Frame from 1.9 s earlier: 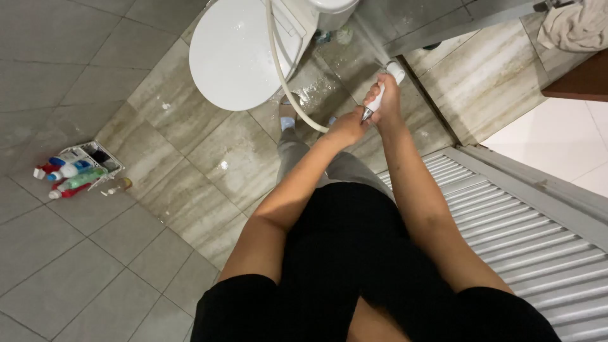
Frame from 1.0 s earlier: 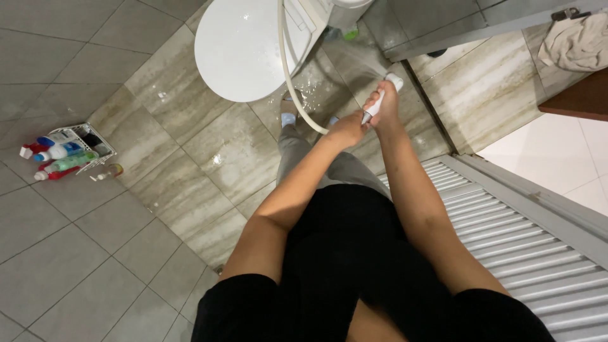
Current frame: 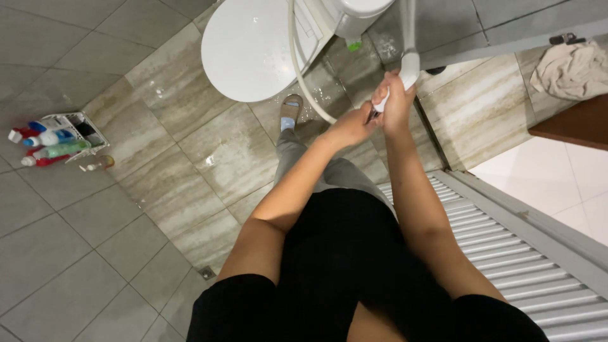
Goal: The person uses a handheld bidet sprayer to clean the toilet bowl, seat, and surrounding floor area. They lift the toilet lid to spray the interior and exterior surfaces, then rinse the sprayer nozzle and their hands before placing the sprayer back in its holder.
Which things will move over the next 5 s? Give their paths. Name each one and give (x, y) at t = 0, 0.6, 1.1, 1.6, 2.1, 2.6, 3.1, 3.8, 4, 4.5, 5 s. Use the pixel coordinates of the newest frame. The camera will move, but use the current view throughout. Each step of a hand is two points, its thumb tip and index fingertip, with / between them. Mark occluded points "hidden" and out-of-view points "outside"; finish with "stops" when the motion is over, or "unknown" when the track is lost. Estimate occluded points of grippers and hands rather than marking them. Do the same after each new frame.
white handheld bidet sprayer with hose: (398, 84) (367, 59) (369, 74) (362, 97) (395, 86) (442, 45) (464, 13) (401, 25) (397, 31) (395, 47) (371, 62)
left hand: (378, 123)/(371, 110) (374, 111)/(369, 95) (368, 118)/(362, 118) (360, 136)/(352, 135) (381, 121)/(373, 118) (422, 95)/(414, 81) (446, 68)/(437, 57) (427, 62)/(426, 62) (422, 70)/(420, 71) (426, 79)/(424, 78) (413, 74)/(420, 79)
right hand: (390, 74)/(393, 74) (349, 62)/(354, 61) (355, 71)/(357, 71) (350, 90)/(355, 99) (392, 75)/(393, 85) (432, 42)/(432, 33) (447, 14)/(453, 9) (391, 29)/(395, 29) (387, 35)/(390, 37) (386, 52)/(388, 51) (367, 73)/(373, 69)

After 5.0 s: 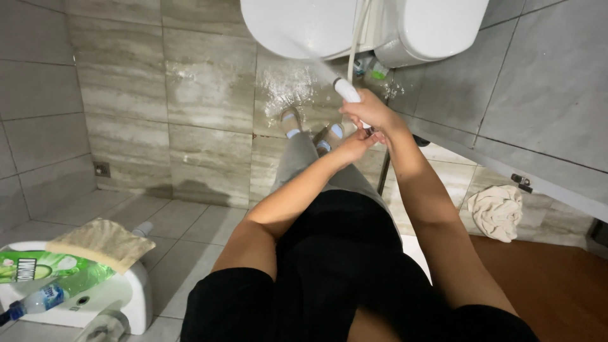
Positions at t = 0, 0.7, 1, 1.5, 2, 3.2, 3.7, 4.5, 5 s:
white handheld bidet sprayer with hose: (353, 101) (357, 97) (321, 118) (324, 124) (334, 125) (378, 56) (377, 71) (397, 77) (393, 87)
white oval toilet lid: (297, 19) (297, 19) (297, 19) (297, 19) (297, 19) outside outside outside outside
left hand: (380, 134)/(383, 141) (323, 63)/(325, 64) (281, 23)/(280, 17) (260, 37)/(258, 32) (242, 11)/(250, 13) (392, 21)/outside (385, 43)/(388, 15) (396, 41)/(406, 3) (387, 37)/(385, 17)
right hand: (341, 110)/(348, 110) (347, 110)/(350, 107) (315, 133)/(316, 126) (314, 144)/(313, 131) (321, 145)/(332, 140) (360, 63)/(371, 58) (360, 82)/(365, 81) (377, 80)/(385, 79) (377, 97)/(384, 102)

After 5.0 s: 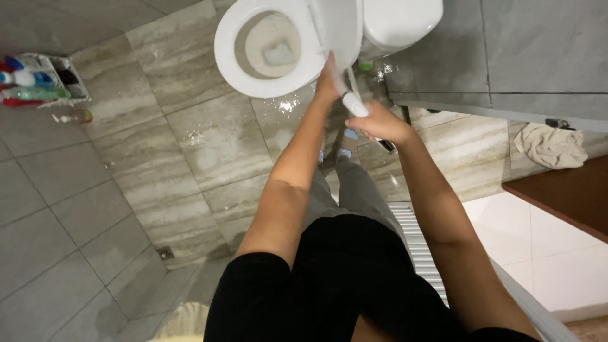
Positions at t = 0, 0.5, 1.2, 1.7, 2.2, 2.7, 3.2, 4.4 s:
white handheld bidet sprayer with hose: (358, 108) (343, 114) (331, 127) (370, 125) (382, 111) (394, 117) (394, 108) (358, 118)
white oval toilet lid: (340, 30) (356, 42) stops
left hand: (341, 65)/(333, 50) (310, 118)/(292, 104) (309, 123)/(296, 112) (314, 128)/(307, 115) (326, 110)/(319, 92) (335, 113)/(331, 90) (371, 155)/(371, 126) (389, 146)/(380, 145)
right hand: (348, 122)/(356, 123) (337, 130)/(347, 127) (329, 141)/(334, 133) (365, 136)/(371, 133) (364, 120)/(372, 120) (378, 117)/(382, 121) (382, 103)/(387, 104) (348, 126)/(354, 125)

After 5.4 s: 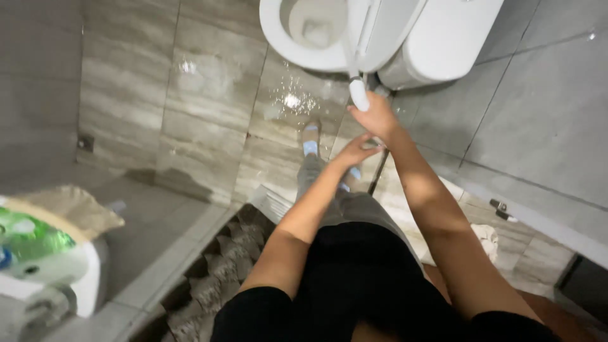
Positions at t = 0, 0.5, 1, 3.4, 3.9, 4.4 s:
white handheld bidet sprayer with hose: (361, 100) (414, 111) (422, 139) hidden hidden hidden
white oval toilet lid: (392, 29) (412, 19) (422, 20) (435, 67) (399, 82) (439, 84)
left hand: (381, 148)/(379, 135) (400, 78)/(403, 55) (425, 55)/(436, 18) (421, 127)/(430, 100) (367, 123)/(365, 103) (391, 143)/(395, 126)
right hand: (349, 110)/(356, 101) (395, 113)/(406, 108) (400, 142)/(410, 146) unknown

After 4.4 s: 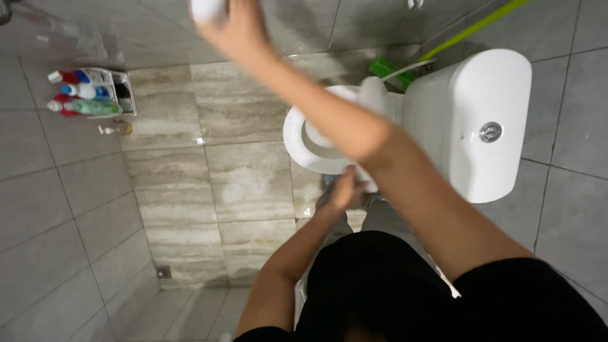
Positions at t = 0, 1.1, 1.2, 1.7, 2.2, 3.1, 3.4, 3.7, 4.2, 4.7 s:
white handheld bidet sprayer with hose: hidden (417, 80) (342, 82) (173, 153) (138, 172) (185, 219) (196, 224) (206, 233) (218, 194) (241, 153)
white oval toilet lid: (372, 119) (355, 104) stops
left hand: (366, 180)/(361, 165) (357, 127)/(322, 111) (334, 110)/(297, 97) (217, 153)/(221, 127) (197, 126)/(191, 120) (238, 202)/(233, 196) (223, 226)/(215, 216) (194, 265)/(191, 266) (223, 217)/(219, 207) (256, 167)/(253, 154)

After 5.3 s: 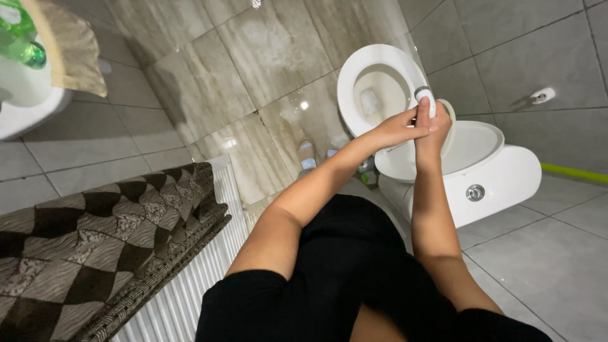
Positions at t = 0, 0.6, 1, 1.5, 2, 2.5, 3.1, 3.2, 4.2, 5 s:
white handheld bidet sprayer with hose: (427, 105) (393, 95) (362, 110) (354, 115) (368, 84) (370, 84) (342, 116) (309, 138) (244, 181) (250, 181)
left hand: (433, 128)/(431, 115) (406, 120)/(399, 105) (379, 129)/(373, 115) (374, 134)/(363, 120) (389, 124)/(364, 89) (378, 134)/(350, 85) (338, 138)/(331, 113) (307, 150)/(304, 129) (228, 176)/(249, 163) (230, 182)/(253, 163)
right hand: (426, 97)/(420, 114) (389, 89)/(390, 101) (355, 112)/(363, 114) (348, 117)/(356, 119) (379, 98)/(356, 78) (399, 92)/(360, 72) (364, 123)/(337, 109) (320, 149)/(305, 130) (233, 199)/(237, 179) (239, 200)/(243, 178)

